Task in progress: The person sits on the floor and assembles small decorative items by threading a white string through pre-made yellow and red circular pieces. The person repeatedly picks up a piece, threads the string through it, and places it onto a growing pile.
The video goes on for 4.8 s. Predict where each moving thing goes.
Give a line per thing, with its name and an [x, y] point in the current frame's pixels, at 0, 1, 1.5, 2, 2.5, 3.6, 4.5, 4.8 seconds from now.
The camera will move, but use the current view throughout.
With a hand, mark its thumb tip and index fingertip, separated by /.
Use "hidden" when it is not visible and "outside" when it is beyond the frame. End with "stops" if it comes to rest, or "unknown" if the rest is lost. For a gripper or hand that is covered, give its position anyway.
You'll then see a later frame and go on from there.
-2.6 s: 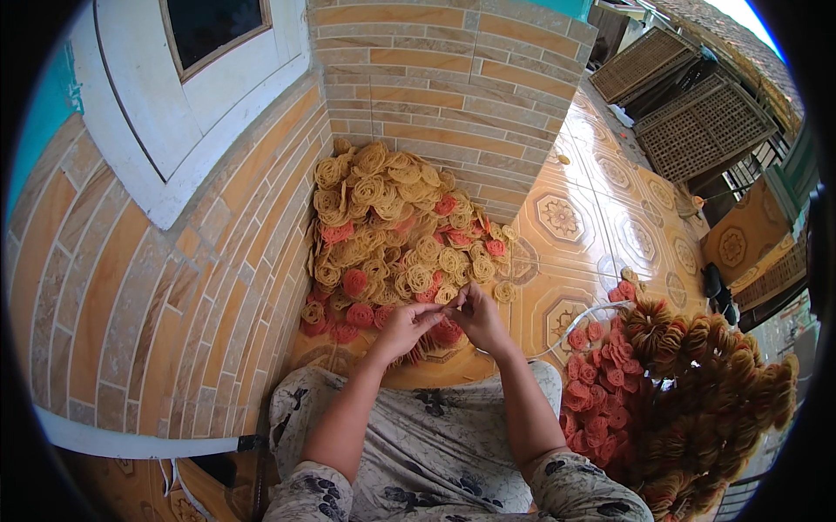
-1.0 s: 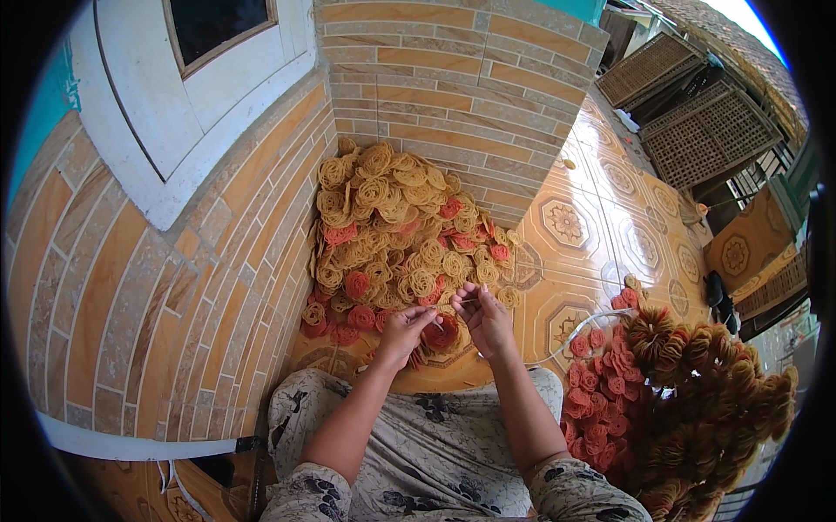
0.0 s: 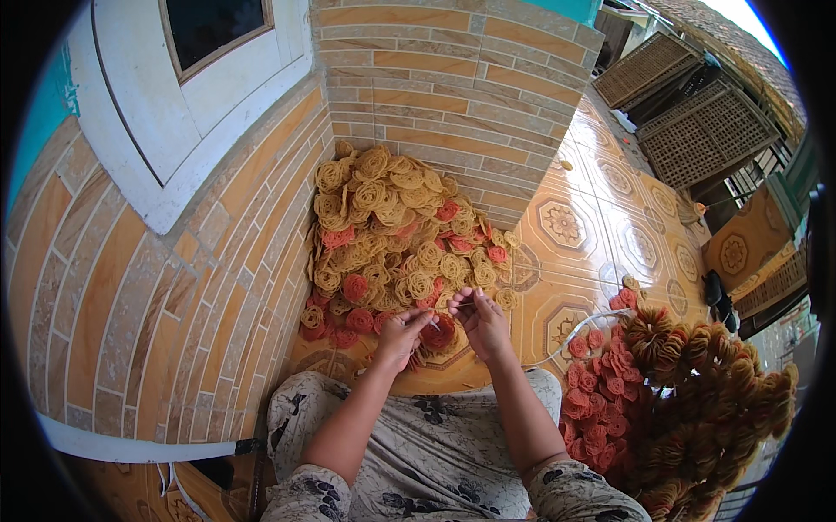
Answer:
white string of threaded yellow and red discs: [438, 341] [441, 343] [449, 352] [447, 353] [451, 349] [370, 359] [397, 377] [413, 383]
thin wooden needle: hidden hidden hidden hidden hidden [342, 267] [395, 316] [425, 313]
left hand: [428, 313]/[432, 311] [429, 320]/[431, 316] [443, 329]/[445, 324] [441, 325]/[445, 326] [451, 336]/[451, 328] [351, 285]/[354, 294] [378, 355]/[375, 357] [416, 331]/[414, 336]
right hand: [481, 290]/[464, 292] [473, 293]/[460, 299] [486, 302]/[475, 308] [485, 316]/[472, 325] [476, 303]/[466, 313] [409, 327]/[417, 306] [450, 312]/[459, 297] [458, 297]/[463, 300]

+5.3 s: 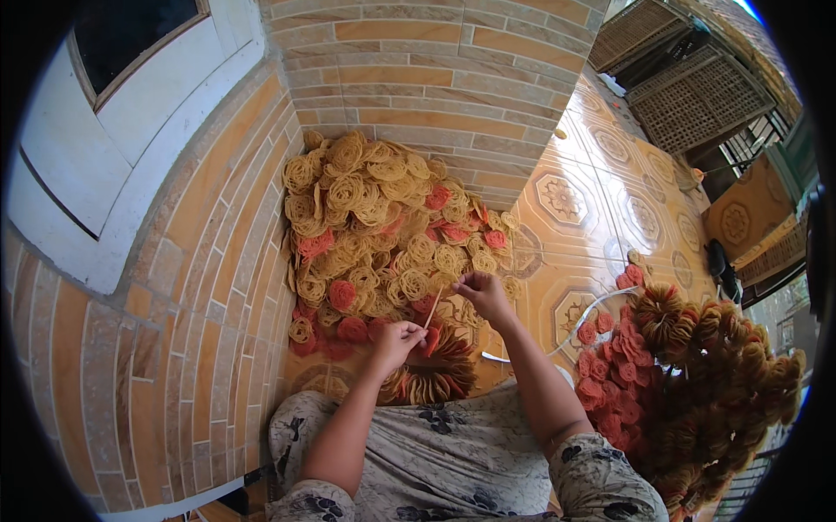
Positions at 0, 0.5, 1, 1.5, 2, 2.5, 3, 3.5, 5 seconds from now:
thin wooden needle: [432, 311] [435, 300] [443, 302] [451, 303] hidden hidden hidden hidden [399, 301]
yellow lacy disc: [444, 284] [430, 313] hidden hidden hidden hidden hidden hidden hidden
yellow lacy disc: hidden [474, 310] [457, 283] [441, 322] hidden hidden hidden hidden hidden
yellow lacy disc: hidden hidden hidden [502, 287] [456, 281] [437, 312] hidden hidden hidden
yellow lacy disc: hidden hidden hidden hidden hidden [481, 266] [456, 279] [460, 278] hidden
left hand: [424, 332]/[424, 333] [432, 324]/[429, 325] [437, 330]/[438, 335] [437, 330]/[437, 334] [437, 329]/[437, 334] [432, 327]/[434, 329] [437, 330]/[437, 334] [435, 328]/[434, 330] [396, 341]/[398, 342]
right hand: [454, 285]/[459, 288] [472, 312]/[483, 301] [467, 280]/[470, 280] [492, 293]/[508, 276] [469, 278]/[472, 275] [475, 276]/[483, 253] [473, 271]/[462, 275] [474, 266]/[457, 272] [408, 300]/[401, 278]

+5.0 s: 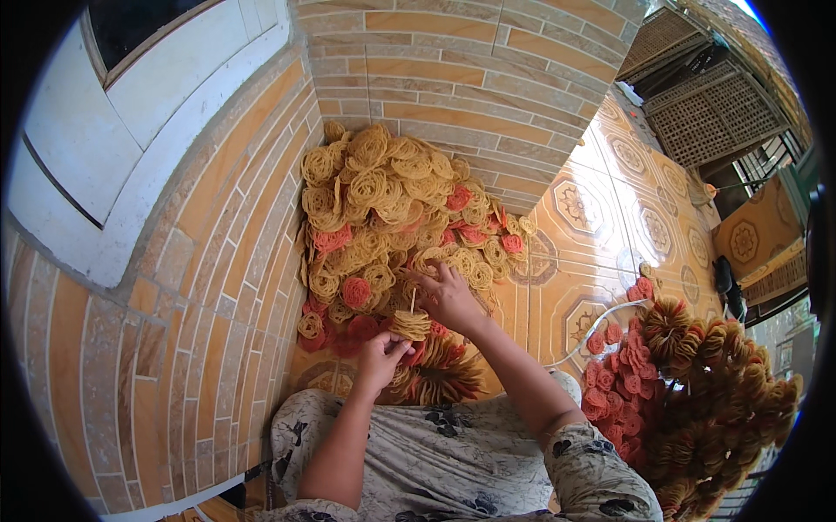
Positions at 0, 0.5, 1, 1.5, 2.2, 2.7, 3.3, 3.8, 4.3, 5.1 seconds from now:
white string of threaded yellow and red discs: [438, 368] [436, 370] [436, 369] [435, 370] [437, 370] [437, 369] [438, 371] [439, 371] [480, 351] [474, 330]
thin wooden needle: [413, 301] [423, 298] [434, 295] hidden hidden [427, 291] hidden hidden hidden hidden
yellow lacy disc: [425, 271] [423, 290] [426, 311] hidden hidden hidden hidden hidden hidden hidden
red lacy disc: hidden hidden hidden hidden hidden [447, 288] [436, 285] [431, 296] hidden hidden
left hand: [408, 341]/[409, 343] [412, 338]/[411, 340] [420, 334]/[417, 336] [412, 338]/[411, 339] [415, 339]/[412, 341] [411, 336]/[410, 337] [416, 338]/[413, 338] [421, 335]/[419, 333] [317, 321]/[328, 320] [357, 361]/[353, 364]
right hand: [422, 301]/[416, 278] [435, 290]/[437, 278] [450, 274]/[450, 274] [443, 277]/[434, 283] [443, 281]/[446, 280] [444, 289]/[451, 278] [452, 274]/[455, 274] [440, 293]/[446, 295] [597, 288]/[594, 290] [565, 287]/[566, 291]

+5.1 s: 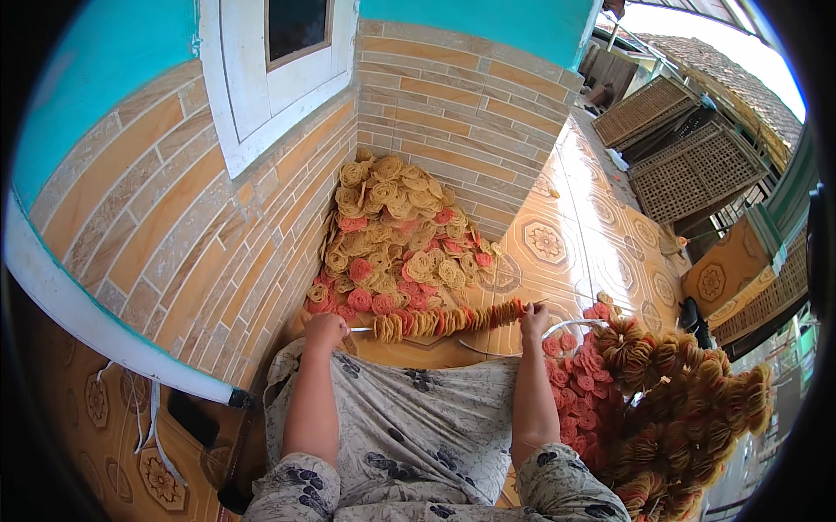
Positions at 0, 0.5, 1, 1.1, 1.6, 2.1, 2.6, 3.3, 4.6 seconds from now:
white string of threaded yellow and red discs: [447, 321] [447, 320] [432, 333] [436, 333] [443, 334] [447, 338] [430, 336] stops
yellow lacy disc: hidden hidden hidden hidden hidden hidden [538, 295] [528, 303] [521, 309]
left hand: [348, 332]/[344, 335] [359, 340]/[361, 347] [351, 332]/[352, 338] [349, 332]/[349, 338] [349, 340]/[343, 339] [410, 311]/[409, 307] [504, 314]/[504, 306] [510, 313]/[506, 316] [510, 306]/[505, 302]
right hand: [526, 299]/[527, 303] [545, 256]/[547, 259] [546, 266]/[546, 264] [546, 272]/[545, 272] [538, 318]/[540, 319] [523, 305]/[526, 306] [516, 308]/[518, 310] [535, 303]/[527, 303] [521, 312]/[526, 311]

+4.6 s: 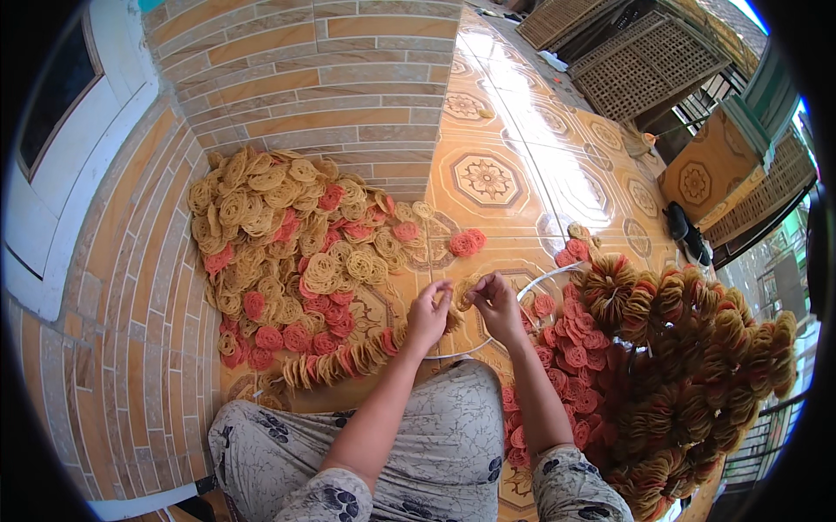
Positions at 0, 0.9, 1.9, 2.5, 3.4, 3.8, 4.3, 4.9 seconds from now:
red lacy disc: hidden hidden hidden hidden [525, 359] [489, 327] [478, 341] [462, 345]
left hand: [452, 289]/[447, 283] [462, 299]/[445, 296] [460, 313]/[458, 309] [456, 324]/[453, 321] [471, 345]/[469, 342] [473, 342]/[469, 340] [471, 342]/[466, 337] [480, 347]/[478, 341]
right hand: [470, 293]/[476, 290] [485, 284]/[475, 285] [497, 302]/[499, 294] [516, 399]/[515, 390] [534, 370]/[534, 368] [498, 335]/[503, 333] [487, 344]/[488, 340] [491, 346]/[502, 349]

